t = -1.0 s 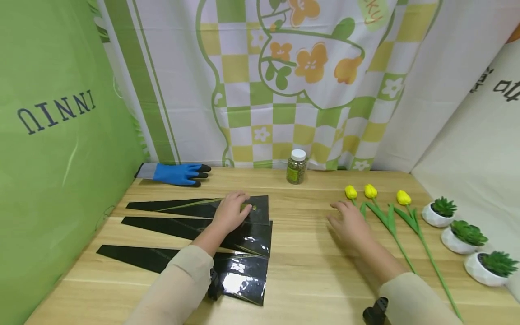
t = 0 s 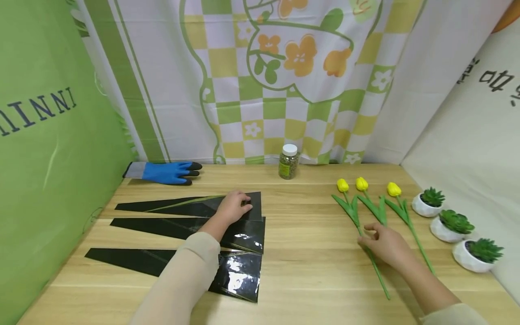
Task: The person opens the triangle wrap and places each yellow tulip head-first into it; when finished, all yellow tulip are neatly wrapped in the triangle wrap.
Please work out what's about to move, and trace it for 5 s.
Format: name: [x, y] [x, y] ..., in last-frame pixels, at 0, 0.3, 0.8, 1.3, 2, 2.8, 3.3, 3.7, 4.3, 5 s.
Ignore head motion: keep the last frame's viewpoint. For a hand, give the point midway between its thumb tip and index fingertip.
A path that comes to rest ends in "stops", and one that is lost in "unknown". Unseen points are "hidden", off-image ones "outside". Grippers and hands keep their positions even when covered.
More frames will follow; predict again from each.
yellow tulip with green stem: [357, 225] [357, 225] [358, 225] [354, 219] [330, 194] [311, 197] [294, 199] [291, 202] stops
right hand: [363, 230] [362, 232] [364, 233] [359, 225] [323, 200] [300, 198] [284, 201] [281, 203] [281, 204] [303, 195]

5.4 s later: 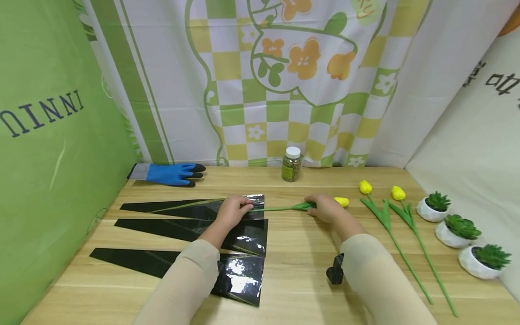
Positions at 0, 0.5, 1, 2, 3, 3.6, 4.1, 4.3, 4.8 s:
yellow tulip with green stem: [296, 208] [295, 207] [275, 205] [264, 208] [262, 209] [252, 206] [237, 205] [233, 205] [224, 204]
right hand: [309, 204] [307, 206] [289, 204] [278, 205] [309, 209] [298, 204] [284, 203] [281, 202] [274, 203]

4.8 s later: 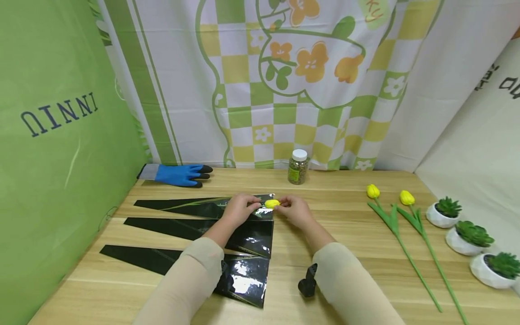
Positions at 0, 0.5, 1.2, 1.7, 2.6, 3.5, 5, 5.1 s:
yellow tulip with green stem: [230, 205] [225, 205] [220, 204] [220, 203] [221, 198] stops
yellow tulip with green stem: [396, 233] [396, 233] [396, 233] [396, 233] [396, 233] [396, 233] [365, 214] [359, 213]
right hand: [280, 205] [276, 205] [273, 206] [296, 207] [361, 232] [399, 239] [371, 228] [364, 226]

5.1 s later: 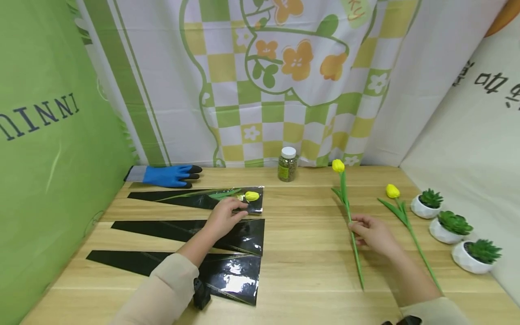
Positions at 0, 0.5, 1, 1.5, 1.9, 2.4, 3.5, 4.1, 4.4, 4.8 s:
yellow tulip with green stem: [347, 208] [331, 207] [329, 208] [326, 211] [326, 211] [322, 213] [300, 220] stops
left hand: [252, 209] [255, 226] [255, 233] [254, 235] [254, 232] stops
right hand: [352, 221] [328, 215] [321, 214] [316, 215] [316, 215] [310, 217] [289, 223] [290, 229] [293, 229] [306, 213]

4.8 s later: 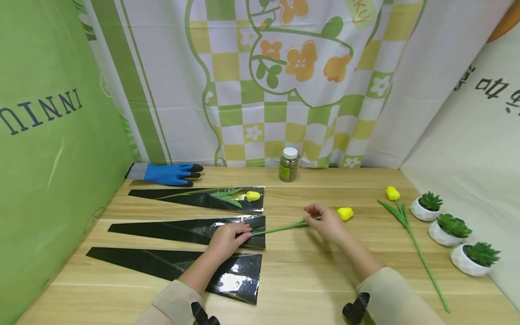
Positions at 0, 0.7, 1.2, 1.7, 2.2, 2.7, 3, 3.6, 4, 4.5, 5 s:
yellow tulip with green stem: [301, 224] [303, 224] [303, 226] [295, 226] [274, 229] [265, 229] [265, 230] [263, 231] [263, 230] [258, 230] [239, 228]
right hand: [307, 213] [309, 221] [311, 224] [302, 226] [283, 229] [272, 230] [275, 227] [310, 222] [315, 227] [309, 227] [291, 225]

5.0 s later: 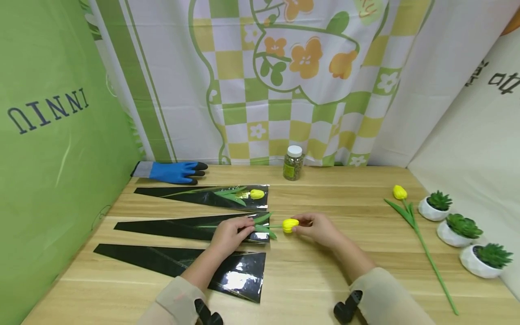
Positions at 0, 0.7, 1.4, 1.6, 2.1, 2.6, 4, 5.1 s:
yellow tulip with green stem: [243, 227] [221, 226] [211, 227] [209, 226] [207, 226] [206, 224] [207, 214] [205, 215]
black triangular plastic flower wrap: [200, 228] [200, 228] [200, 228] [200, 228] [200, 227] [199, 226] [202, 217] [202, 217]
right hand: [295, 224] [272, 225] [264, 226] [263, 226] [276, 222] [289, 217] [403, 225] [421, 237]

